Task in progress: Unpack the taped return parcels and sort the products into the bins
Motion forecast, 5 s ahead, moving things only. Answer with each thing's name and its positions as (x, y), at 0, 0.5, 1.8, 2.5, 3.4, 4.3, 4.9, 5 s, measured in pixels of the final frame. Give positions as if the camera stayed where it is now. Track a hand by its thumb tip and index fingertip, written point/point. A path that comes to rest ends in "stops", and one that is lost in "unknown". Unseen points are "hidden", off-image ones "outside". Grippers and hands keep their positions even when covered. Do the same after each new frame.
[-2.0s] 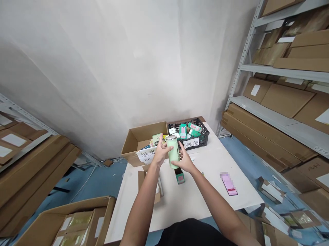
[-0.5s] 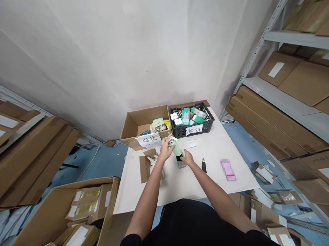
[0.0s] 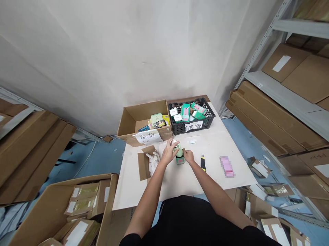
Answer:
light green bottle: (178, 150) (179, 155) (179, 132) (176, 96) hidden hidden hidden hidden
green and pink product box: (180, 159) (180, 158) (180, 138) (177, 100) hidden hidden hidden hidden
open cardboard box with white packing paper: (150, 164) (150, 164) (150, 164) (150, 164) (150, 164) (159, 162) (274, 184) (308, 205)
left hand: (177, 149)/(179, 143) (179, 157)/(179, 151) (178, 138)/(175, 134) (173, 101)/(172, 95) (150, 145)/(148, 137) (152, 177)/(155, 175) (255, 197)/(256, 196) (281, 216)/(284, 216)
right hand: (183, 149)/(184, 156) (181, 151)/(182, 157) (182, 138)/(184, 135) (182, 99)/(183, 93) (165, 140)/(161, 131) (165, 176)/(163, 177) (264, 207)/(265, 205) (293, 231)/(294, 228)

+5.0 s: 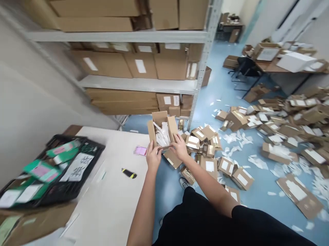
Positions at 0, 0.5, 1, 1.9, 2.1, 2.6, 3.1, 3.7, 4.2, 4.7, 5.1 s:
open cardboard box with white packing paper: (162, 132) (217, 126) (215, 148) hidden hidden hidden hidden hidden hidden hidden hidden
left hand: (162, 150)/(162, 148) (209, 137)/(211, 136) (202, 134)/(205, 130) (135, 188)/(130, 181) (104, 244)/(94, 239) outside unknown
right hand: (171, 148)/(169, 147) (218, 141)/(217, 138) (221, 135)/(220, 130) (141, 165)/(135, 160) (114, 213)/(103, 210) outside unknown

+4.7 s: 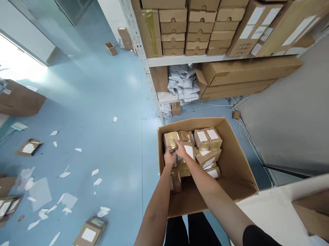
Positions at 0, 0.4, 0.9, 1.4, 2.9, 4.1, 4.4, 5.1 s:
small taped parcel with white label: (171, 142) (181, 155) (260, 190) outside outside outside outside outside
left hand: (173, 154)/(173, 146) (178, 156)/(178, 148) (258, 198)/(267, 192) outside outside outside outside outside
right hand: (175, 149)/(173, 137) (189, 158)/(187, 148) (281, 218)/(276, 202) outside outside outside outside outside

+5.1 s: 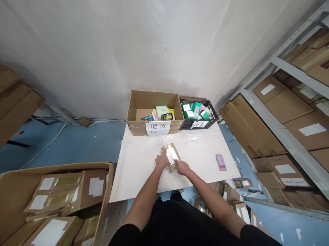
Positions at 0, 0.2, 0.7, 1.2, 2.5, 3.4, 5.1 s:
small taped parcel with white label: (172, 157) (172, 157) (171, 156) (171, 157) (173, 158) (169, 156) (182, 161)
black and yellow utility knife: (178, 164) (184, 173) (185, 153) (190, 165) (184, 167) (187, 158) (190, 156)
left hand: (170, 165)/(167, 149) (170, 165)/(167, 149) (171, 166)/(166, 155) (172, 165)/(173, 154) (168, 156)/(168, 150) (167, 165)/(169, 155) (177, 167)/(177, 160)
right hand: (178, 170)/(175, 161) (187, 177)/(182, 168) (179, 156)/(186, 150) (187, 157)/(188, 162) (179, 162)/(183, 165) (179, 157)/(184, 157) (188, 151)/(188, 155)

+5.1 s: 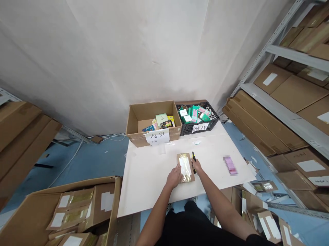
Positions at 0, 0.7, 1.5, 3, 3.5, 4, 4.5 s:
small taped parcel with white label: (186, 167) (173, 165) (171, 168) (177, 161) (176, 161) (176, 162) (185, 161)
black and yellow utility knife: (194, 162) (185, 168) (166, 157) (195, 173) (195, 166) (198, 170) (193, 147)
left hand: (181, 175)/(181, 167) (170, 173)/(167, 165) (172, 174)/(167, 160) (178, 167)/(177, 159) (179, 165)/(177, 157) (178, 163)/(176, 156) (177, 167)/(178, 164)
right hand: (191, 157)/(192, 161) (182, 159)/(181, 164) (167, 159)/(168, 158) (193, 165)/(194, 171) (190, 159)/(193, 166) (195, 162)/(196, 169) (189, 150)/(193, 151)

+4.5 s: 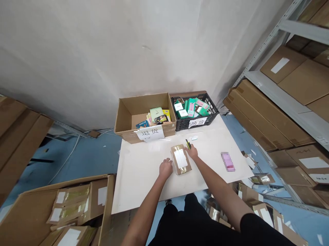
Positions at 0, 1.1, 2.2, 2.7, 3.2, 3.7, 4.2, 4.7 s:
black and yellow utility knife: (189, 145) (206, 159) (218, 157) stops
left hand: (171, 165)/(173, 162) (189, 165)/(184, 156) (176, 162)/(169, 160) (171, 163)/(172, 171) (174, 166)/(172, 168) (172, 166)/(171, 161) (183, 166)/(182, 168) (190, 169)/(185, 169)
right hand: (185, 147)/(189, 148) (198, 153)/(202, 160) (196, 155)/(198, 150) (183, 159)/(184, 147) unknown

